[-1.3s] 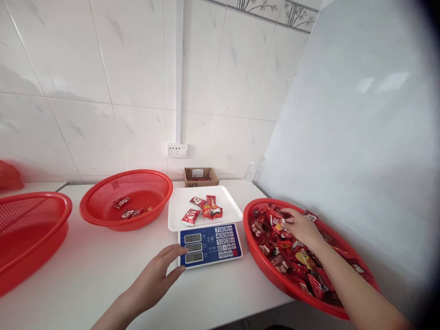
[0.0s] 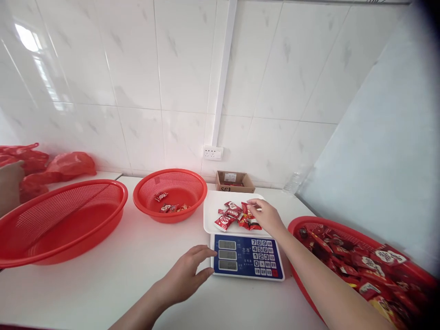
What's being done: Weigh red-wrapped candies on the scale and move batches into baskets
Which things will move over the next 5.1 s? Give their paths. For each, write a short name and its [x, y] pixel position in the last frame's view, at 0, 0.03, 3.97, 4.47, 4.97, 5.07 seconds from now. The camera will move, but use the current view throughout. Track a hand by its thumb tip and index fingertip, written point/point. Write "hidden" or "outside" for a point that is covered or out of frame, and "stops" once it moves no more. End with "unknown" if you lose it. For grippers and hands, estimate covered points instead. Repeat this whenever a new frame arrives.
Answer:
red plastic basket: [170, 195] [170, 195] [112, 279] [64, 237] [59, 238] [59, 238]
left hand: [210, 271]/[219, 256] [211, 271]/[220, 256] [121, 220]/[138, 206] [143, 193]/[147, 184] [194, 211]/[195, 203] [216, 218]/[217, 209]

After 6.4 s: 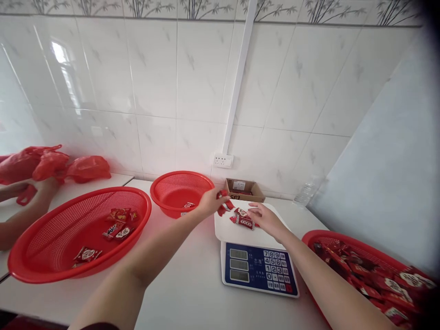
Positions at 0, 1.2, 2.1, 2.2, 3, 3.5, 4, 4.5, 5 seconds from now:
batch of red-wrapped candies: [237, 214] [243, 215] [249, 218] [249, 217] [195, 193] [189, 200] stops
left hand: [229, 197]/[226, 198] [240, 224]/[242, 219] [240, 203]/[243, 210] [241, 203]/[247, 213] [196, 185]/[194, 184] [256, 233]/[256, 222] [268, 271]/[268, 260] [249, 266]/[247, 257] [245, 263]/[244, 255]
right hand: [247, 212]/[247, 206] [247, 220]/[243, 216] [253, 204]/[249, 211] [257, 202]/[251, 206] [297, 219]/[292, 216] [324, 287]/[317, 261] [356, 276]/[351, 276] [346, 290]/[338, 285] [357, 253]/[357, 252]

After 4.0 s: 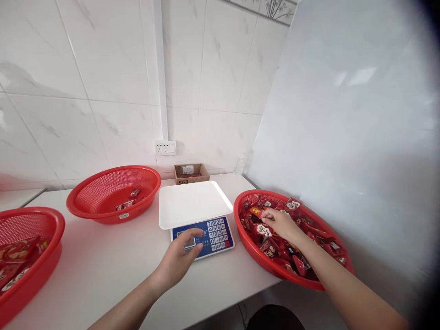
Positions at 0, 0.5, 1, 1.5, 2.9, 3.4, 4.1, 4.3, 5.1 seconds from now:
handful of red-wrapped candies: hidden hidden [272, 208] [205, 204] [203, 205] [200, 203] [204, 203] stops
red candy packet: hidden hidden hidden [194, 206] [185, 205] [185, 203] [184, 210] stops
left hand: [201, 244]/[203, 234] [185, 247]/[186, 238] [181, 246]/[183, 238] [187, 245]/[190, 238] [193, 217]/[193, 211] [184, 207]/[187, 204] [150, 237]/[152, 236] [162, 241]/[163, 238] [171, 251]/[174, 248]
right hand: [264, 218]/[261, 219] [259, 231]/[256, 229] [263, 203]/[264, 202] [201, 201]/[203, 200] [206, 190]/[203, 187] [199, 195]/[197, 190] [271, 217]/[267, 211] [265, 239]/[261, 226] [274, 208]/[274, 208]

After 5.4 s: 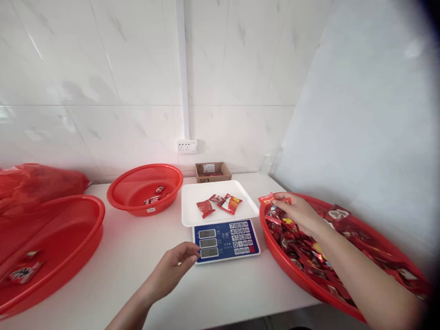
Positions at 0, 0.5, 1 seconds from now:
small orange-red candy packet: [269, 199] [218, 214] [218, 214]
left hand: [197, 256]/[200, 254] [175, 262]/[180, 259] [179, 263]/[182, 260]
right hand: [271, 200]/[270, 199] [226, 191]/[223, 189] [226, 191]/[223, 186]

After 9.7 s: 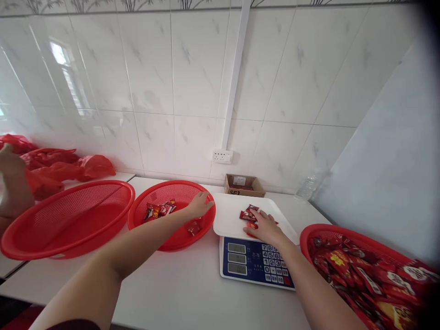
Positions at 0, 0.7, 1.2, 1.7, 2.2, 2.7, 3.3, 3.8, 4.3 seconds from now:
handful of red-wrapped candies: [252, 217] [267, 216] [263, 212] [232, 217] [199, 192] [192, 222] [191, 224] [193, 222] [195, 222]
left hand: [214, 201]/[211, 196] [258, 221]/[259, 216] [250, 203]/[254, 210] [247, 205]/[244, 213] [208, 192]/[207, 196] [196, 213]/[194, 216] [195, 217]/[190, 215] [194, 225]/[189, 216] [193, 235]/[196, 214]
right hand: [247, 226]/[251, 210] [270, 219]/[269, 211] [265, 208]/[270, 200] [236, 212]/[240, 188] [228, 211]/[237, 188] [238, 219]/[243, 197] [237, 224]/[240, 203] [241, 227]/[244, 205] [243, 229]/[245, 208]

